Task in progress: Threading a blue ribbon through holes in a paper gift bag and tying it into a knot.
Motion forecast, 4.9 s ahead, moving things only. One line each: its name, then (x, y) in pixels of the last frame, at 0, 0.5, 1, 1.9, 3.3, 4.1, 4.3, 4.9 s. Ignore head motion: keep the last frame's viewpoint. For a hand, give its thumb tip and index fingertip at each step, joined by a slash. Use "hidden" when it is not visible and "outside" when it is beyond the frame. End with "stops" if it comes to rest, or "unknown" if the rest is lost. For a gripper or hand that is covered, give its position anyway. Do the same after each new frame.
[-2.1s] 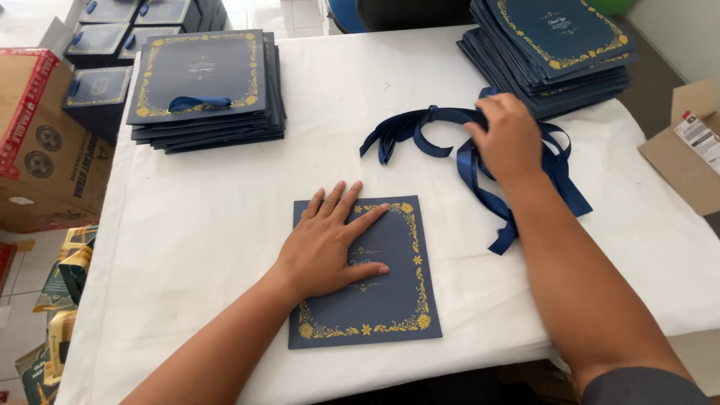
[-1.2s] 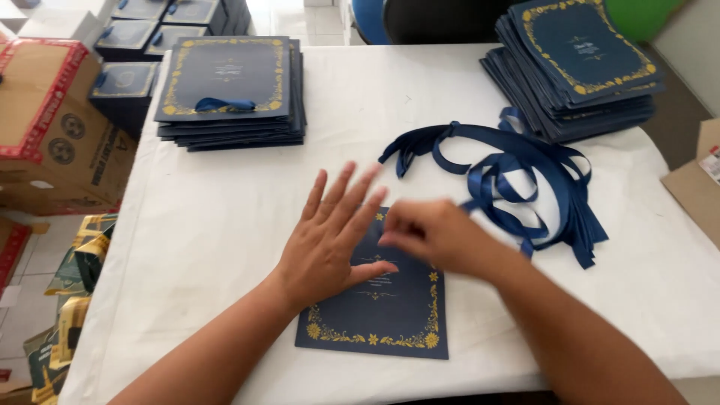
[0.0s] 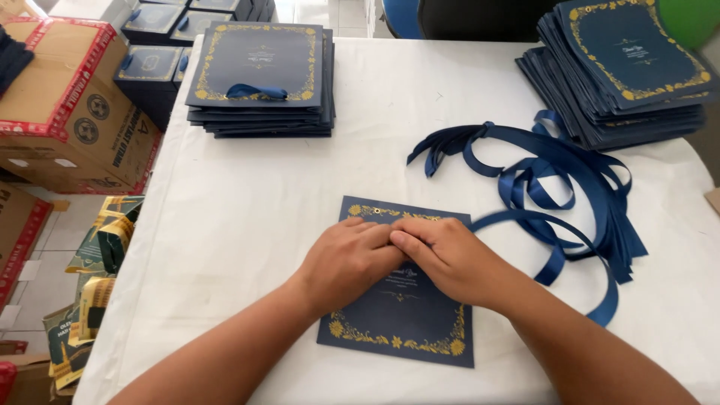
navy gift bag with gold floral border: (401, 278) (401, 278) (401, 278) (401, 278) (401, 278) (401, 278) (401, 278) (384, 299)
blue satin ribbon: (518, 215) (512, 212) (516, 213) (524, 213) (524, 210) (523, 209) (533, 212) (537, 213)
left hand: (403, 260)/(396, 256) (390, 243)/(394, 219) (393, 232)/(393, 226) (396, 230)/(399, 226) (392, 240)/(397, 237) (393, 213)/(405, 210) (401, 235)/(404, 196) (384, 236)/(382, 216)
right hand: (395, 228)/(386, 251) (406, 235)/(399, 227) (406, 237)/(401, 222) (409, 230)/(405, 236) (404, 232)/(402, 234) (410, 229)/(406, 221) (421, 209)/(419, 207) (416, 227)/(423, 230)

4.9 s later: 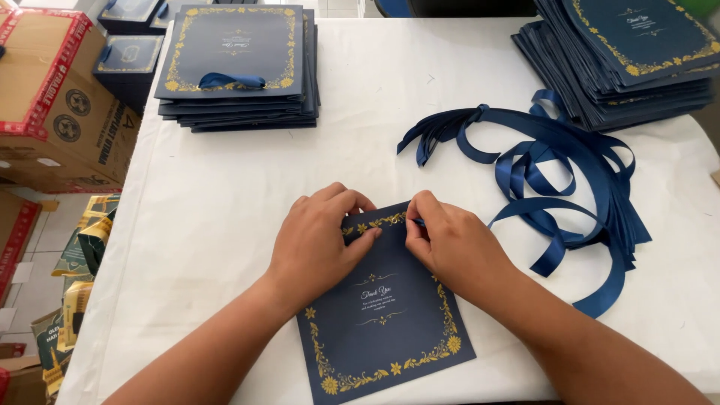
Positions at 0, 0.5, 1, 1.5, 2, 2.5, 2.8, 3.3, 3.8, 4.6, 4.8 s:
navy gift bag with gold floral border: (377, 298) (376, 300) (376, 301) (374, 320) (382, 323) (380, 323) (378, 315) (372, 312) (375, 300) (396, 296) (396, 296)
blue satin ribbon: (536, 204) (527, 204) (525, 205) (515, 204) (514, 204) (513, 204) (490, 249) (413, 220) (382, 149) (372, 207) (410, 237)
left hand: (373, 233)/(371, 211) (374, 235)/(370, 212) (374, 234)/(371, 213) (355, 210)/(366, 221) (378, 228)/(384, 221) (381, 231)/(390, 229) (334, 155)/(332, 157) (403, 245)/(401, 214) (382, 158)/(385, 137) (327, 162)/(334, 144) (419, 233)/(415, 216)
right hand: (407, 222)/(415, 225) (397, 223)/(407, 226) (397, 225)/(404, 227) (390, 233)/(397, 238) (394, 236)/(400, 239) (393, 235)/(399, 238) (381, 255)/(382, 219) (414, 212)/(392, 197) (396, 225)/(391, 223) (439, 202)/(428, 146) (402, 246)/(390, 188)

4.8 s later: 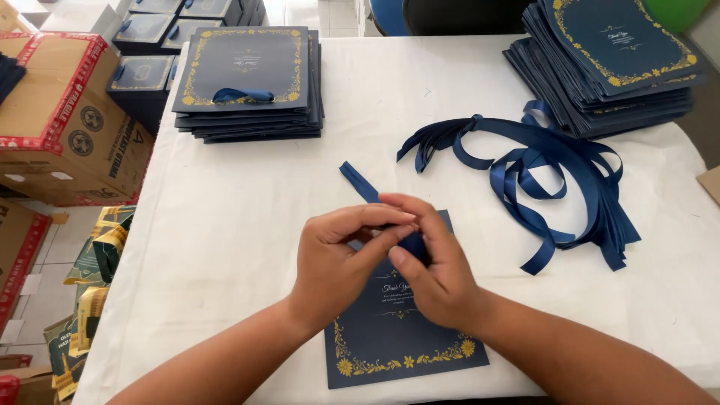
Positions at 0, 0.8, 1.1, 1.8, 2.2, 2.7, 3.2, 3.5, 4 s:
blue satin ribbon: (407, 234) (401, 208) (404, 204) (400, 205) (398, 204) (397, 202) (399, 202) stops
left hand: (416, 230)/(412, 214) (380, 221)/(379, 214) (381, 221)/(380, 217) (384, 227)/(386, 220) (376, 233)/(386, 228) (375, 227)/(381, 217) (386, 224)/(391, 237) (359, 203)/(359, 202) (343, 239)/(343, 229)
right hand: (400, 242)/(389, 189) (402, 219)/(395, 217) (396, 224)/(391, 228) (396, 228)/(394, 228) (398, 228)/(385, 226) (394, 221)/(393, 224) (392, 227)/(388, 224) (394, 222)/(395, 220) (384, 234)/(390, 233)

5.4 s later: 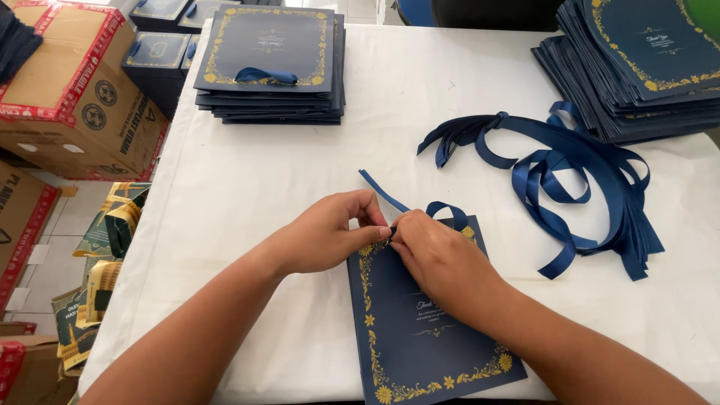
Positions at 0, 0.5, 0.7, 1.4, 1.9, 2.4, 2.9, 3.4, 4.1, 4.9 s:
navy gift bag with gold floral border: (432, 308) (435, 311) (433, 311) (432, 313) (421, 318) (409, 314) stops
blue satin ribbon: (446, 210) (448, 212) (448, 213) (446, 218) (388, 233) (408, 222) (403, 240) (401, 246) stops
left hand: (386, 231)/(381, 234) (393, 234)/(387, 237) (389, 227)/(385, 236) (375, 244)/(399, 218) (336, 165)/(335, 152) (367, 208)/(335, 223) (370, 202)/(360, 206) (376, 187)/(358, 195) (371, 199)/(363, 200) (381, 154)/(379, 150)
right hand: (397, 241)/(403, 246) (396, 243)/(404, 246) (398, 245)/(404, 248) (391, 250)/(401, 258) (371, 294)/(380, 220) (420, 221)/(431, 217) (417, 205)/(429, 215) (423, 189)/(427, 199) (419, 198)/(429, 204) (413, 177)/(416, 176)

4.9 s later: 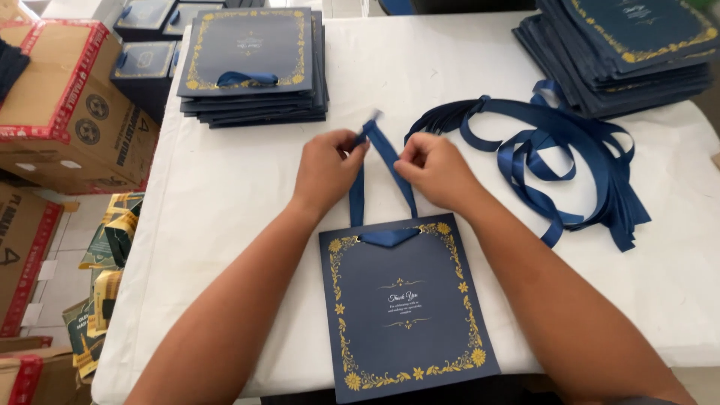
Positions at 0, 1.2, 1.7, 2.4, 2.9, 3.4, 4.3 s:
left hand: (365, 147)/(363, 143) (386, 145)/(386, 150) (375, 144)/(372, 142) (379, 175)/(384, 154) (380, 163)/(385, 155) (363, 135)/(375, 138) (355, 132)/(368, 133)
right hand: (398, 167)/(401, 166) (381, 156)/(381, 142) (381, 162)/(382, 162) (377, 171)/(378, 174) (382, 171)/(384, 169) (372, 187)/(379, 183) (377, 187)/(381, 180)

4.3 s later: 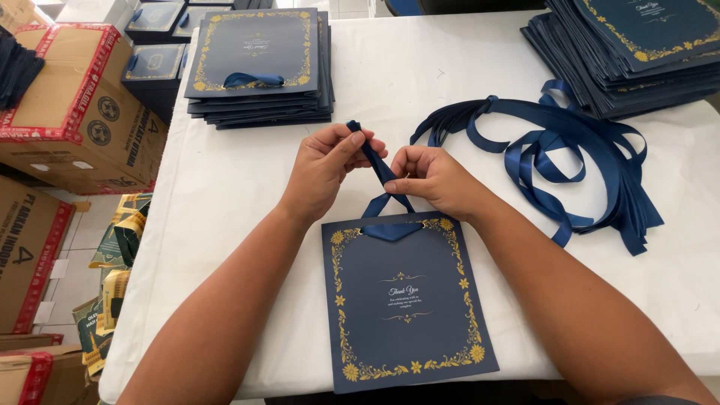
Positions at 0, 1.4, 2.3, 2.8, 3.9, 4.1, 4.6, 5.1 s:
navy gift bag with gold floral border: (404, 296) (389, 284) (391, 241) (397, 238) (380, 260) stops
blue satin ribbon: (390, 230) (382, 218) (388, 168) (391, 176) (383, 186) (380, 187) (383, 185) (389, 184)
left hand: (361, 133)/(374, 135) (353, 125)/(361, 120) (356, 127)/(352, 138) (382, 178)/(377, 117) (389, 178)/(390, 104) (380, 173)/(386, 106) (378, 172)/(389, 109) (382, 174)/(374, 91)
right hand: (383, 189)/(387, 182) (381, 175)/(381, 168) (401, 159)/(389, 160) (386, 168)/(382, 167) (390, 176)/(387, 184) (389, 178)/(383, 184) (392, 170)/(392, 181) (389, 165)/(387, 155)

